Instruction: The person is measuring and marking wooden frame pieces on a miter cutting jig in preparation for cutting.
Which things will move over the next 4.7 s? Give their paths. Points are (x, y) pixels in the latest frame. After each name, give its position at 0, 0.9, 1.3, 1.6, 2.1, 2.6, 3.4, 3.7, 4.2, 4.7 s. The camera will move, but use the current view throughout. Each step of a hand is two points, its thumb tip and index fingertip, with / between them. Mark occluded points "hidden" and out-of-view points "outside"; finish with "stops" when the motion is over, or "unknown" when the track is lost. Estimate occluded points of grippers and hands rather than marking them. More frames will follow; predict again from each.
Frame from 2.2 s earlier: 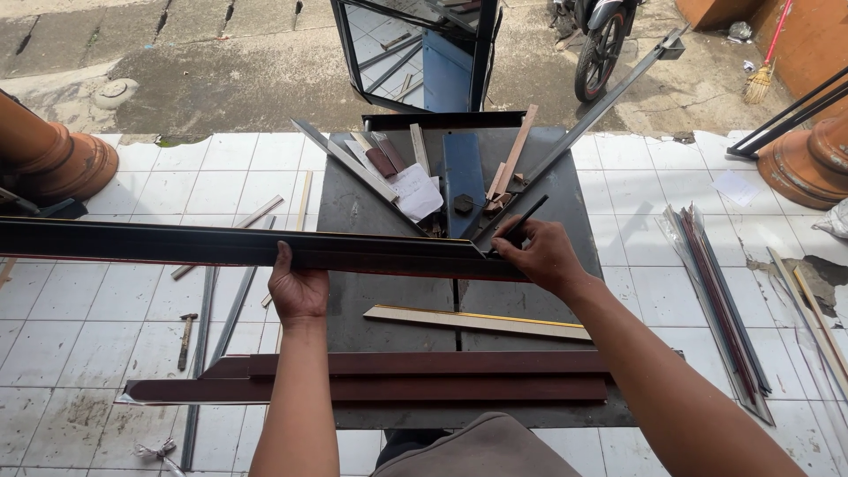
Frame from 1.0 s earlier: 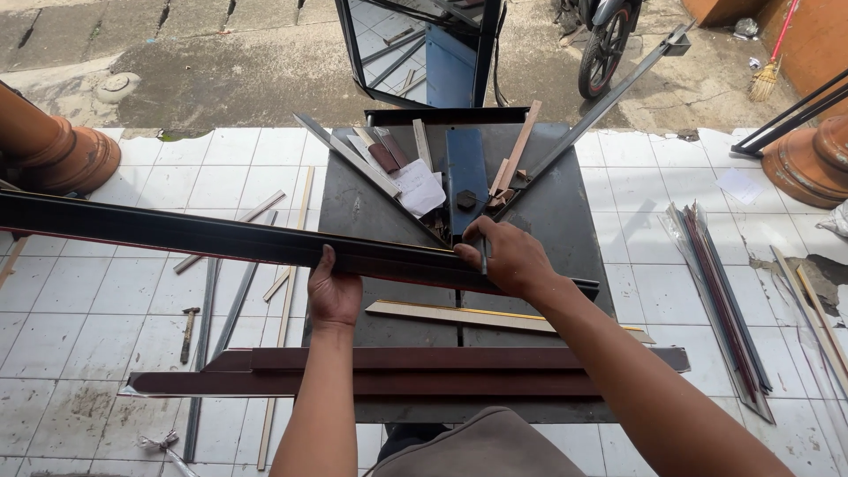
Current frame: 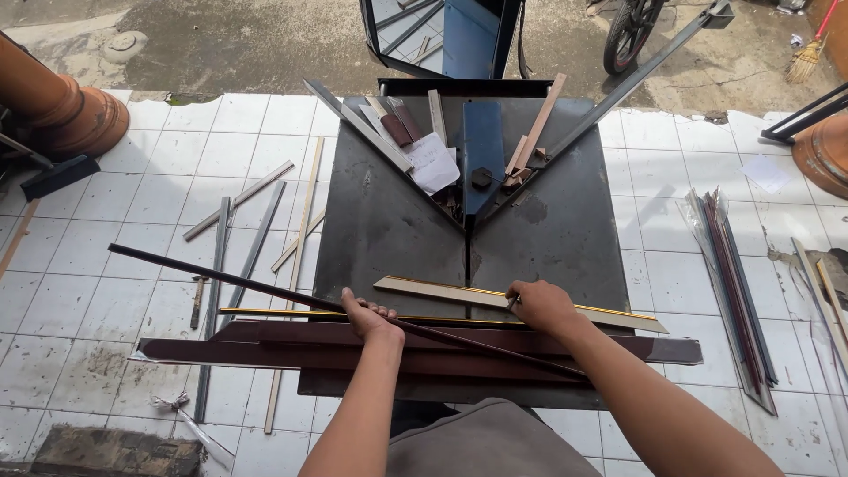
long maroon frame moulding: (342, 309) (497, 115) (619, 149) (582, 178) (583, 167) (575, 169) (569, 146) stops
left hand: (347, 291)/(363, 305) (440, 240)/(444, 242) (490, 295)/(485, 265) (457, 278)/(464, 263) (439, 273)/(443, 260) (440, 288)/(439, 277) (452, 271)/(446, 267) (449, 283)/(444, 267) stops
right hand: (515, 302)/(512, 297) (500, 194)/(494, 204) (573, 193)/(558, 194) (536, 205)/(539, 218) (470, 297)/(464, 293) (524, 214)/(544, 200) (519, 198)/(543, 183) (515, 205)/(532, 187) (508, 220)/(522, 201) (510, 218)/(527, 198)

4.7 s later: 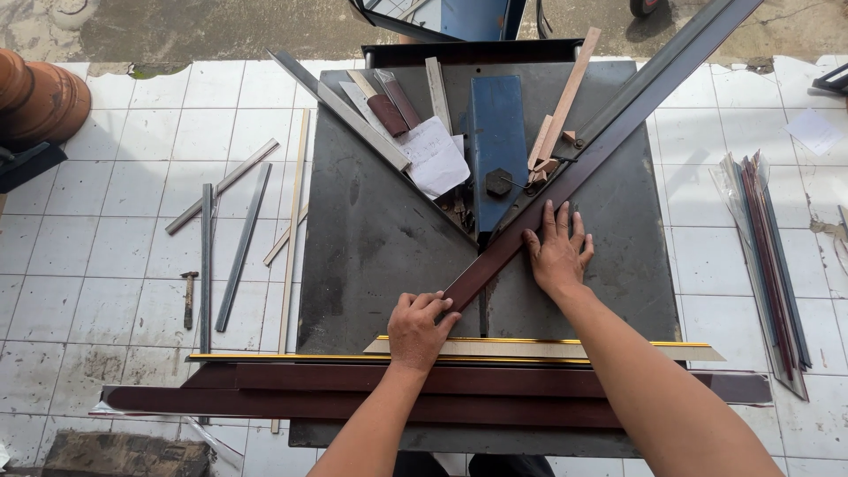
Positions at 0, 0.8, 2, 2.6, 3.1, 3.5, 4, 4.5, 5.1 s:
long maroon frame moulding: (604, 148) (597, 94) (607, 135) (610, 149) (607, 141) (604, 137) (603, 136) (597, 111) (611, 127)
small maroon moulding offcut: hidden (458, 232) (396, 242) (399, 241) (399, 241) (400, 240) (399, 241) (399, 206) (398, 243)
left hand: (456, 315)/(448, 305) (449, 258)/(445, 251) (399, 259)/(389, 243) (401, 259)/(392, 242) (402, 260)/(393, 242) (401, 259)/(392, 242) (399, 261)/(393, 246) (400, 226)/(392, 211) (400, 263)/(392, 248)
right hand: (527, 230)/(548, 203) (522, 180)/(543, 154) (512, 261)/(507, 227) (512, 264)/(514, 246) (519, 235)/(542, 209) (523, 226)/(544, 200) (520, 227)/(543, 200) (517, 191)/(539, 166) (520, 228)/(542, 201)

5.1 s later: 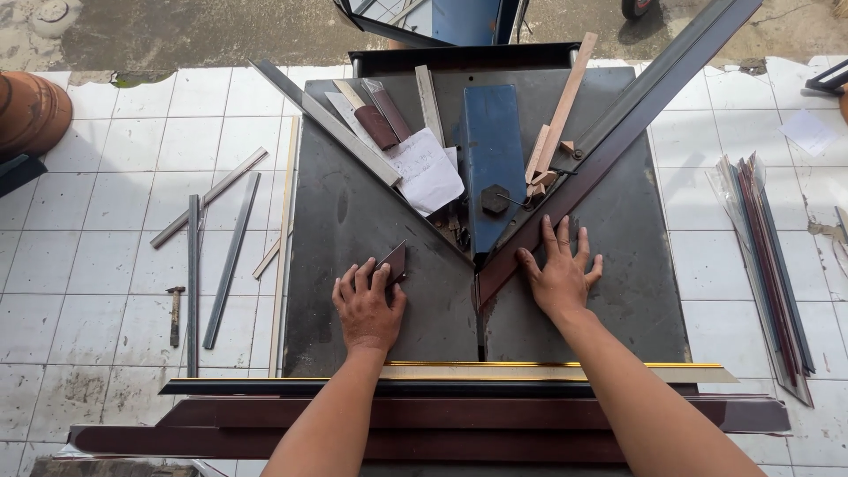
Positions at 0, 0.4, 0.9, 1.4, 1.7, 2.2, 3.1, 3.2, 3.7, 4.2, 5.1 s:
long maroon frame moulding: (617, 142) (615, 144) (604, 124) (609, 120) (615, 132) (611, 133) (602, 105) (610, 114) (605, 125) (610, 138) (603, 121)
small maroon moulding offcut: (392, 266) (393, 264) (392, 235) (391, 240) (391, 249) (390, 254) (389, 214) (391, 226) (388, 238) stops
left hand: (394, 288)/(386, 273) (393, 287)/(386, 270) (394, 254)/(386, 239) (393, 262)/(385, 245) (394, 273)/(385, 256) (392, 276)/(383, 261) (393, 237)/(384, 220) (393, 249)/(385, 234) (391, 261)/(382, 244) stops
right hand: (522, 249)/(545, 219) (522, 248)/(544, 218) (518, 217)/(543, 189) (517, 224)/(542, 194) (520, 235)/(543, 205) (518, 239)/(541, 209) (515, 198)/(538, 171) (519, 213)/(542, 184) (514, 250)/(503, 221) (517, 249)/(511, 234) (513, 222)/(544, 190)

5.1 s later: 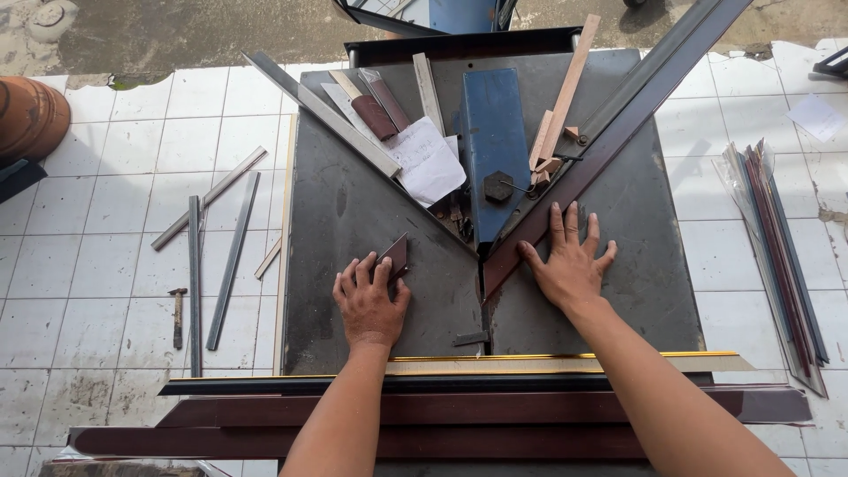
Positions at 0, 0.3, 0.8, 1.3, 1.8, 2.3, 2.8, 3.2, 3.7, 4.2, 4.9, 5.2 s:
long maroon frame moulding: (613, 138) (615, 136) (614, 133) (599, 99) (610, 112) (617, 127) (616, 122) (597, 88) (614, 114) (615, 118) (612, 112) (601, 88)
small maroon moulding offcut: (394, 258) (394, 258) (394, 260) (388, 213) (392, 234) (392, 252) (392, 250) (390, 203) (391, 243) (388, 246) (388, 246) (387, 204)
left hand: (397, 283)/(388, 266) (397, 283)/(388, 266) (397, 284)/(388, 267) (392, 237)/(383, 221) (396, 259)/(387, 242) (395, 277)/(386, 260) (396, 274)/(387, 258) (394, 226)/(385, 210) (395, 267)/(385, 250) (392, 270)/(382, 252) (393, 270)/(383, 252) (392, 228)/(382, 210)
right hand: (521, 242)/(552, 208) (520, 245)/(551, 210) (519, 247)/(550, 212) (512, 200)/(543, 167) (518, 222)/(549, 187) (519, 241)/(550, 206) (520, 239)/(552, 203) (510, 187)/(547, 154) (513, 229)/(549, 194) (512, 232)/(546, 197) (513, 232)/(546, 193) (510, 189)/(544, 155)

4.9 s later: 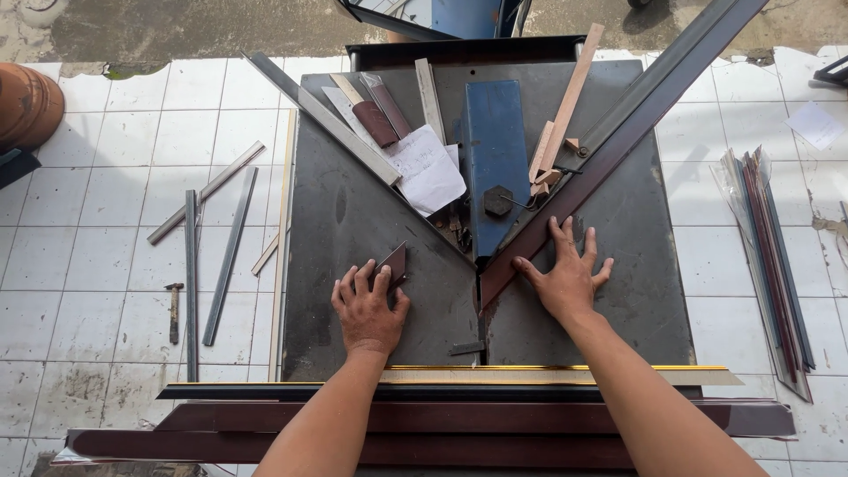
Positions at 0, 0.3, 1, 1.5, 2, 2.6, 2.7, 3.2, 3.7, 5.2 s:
long maroon frame moulding: (620, 143) (610, 119) (618, 135) (619, 155) (618, 167) (616, 150) (613, 146) (615, 147) (615, 145) (623, 134)
small maroon moulding offcut: (392, 268) (392, 226) (392, 256) stops
left hand: (396, 292)/(387, 274) (396, 250)/(386, 232) (396, 282)/(386, 262) stops
right hand: (518, 258)/(551, 220) (515, 215)/(550, 180) (520, 257)/(546, 222) (525, 280)/(522, 241) (520, 277)/(513, 265) (524, 245)/(556, 216) stops

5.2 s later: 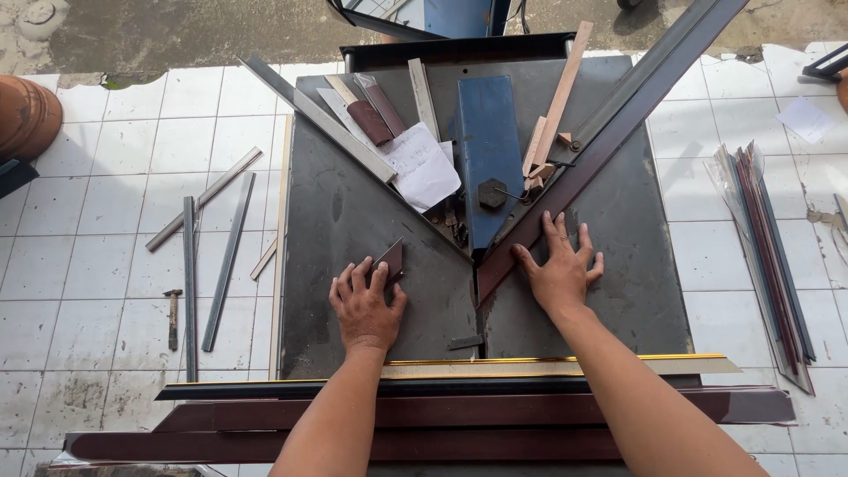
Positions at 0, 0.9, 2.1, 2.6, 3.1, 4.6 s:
long maroon frame moulding: (612, 136) (599, 122) (614, 152) (613, 144) (606, 138) (597, 106)
small maroon moulding offcut: (390, 265) (391, 226) (387, 254) (388, 253) (389, 254) (386, 221)
left hand: (394, 288)/(385, 271) (395, 250)/(385, 233) (392, 279)/(381, 262) (392, 280)/(383, 262) (393, 279)/(382, 262) (390, 245)/(380, 227)
right hand: (518, 246)/(546, 215) (515, 207)/(543, 178) (519, 272)/(510, 251) (517, 253)/(517, 231) (522, 231)/(547, 201) (512, 202)/(540, 171)

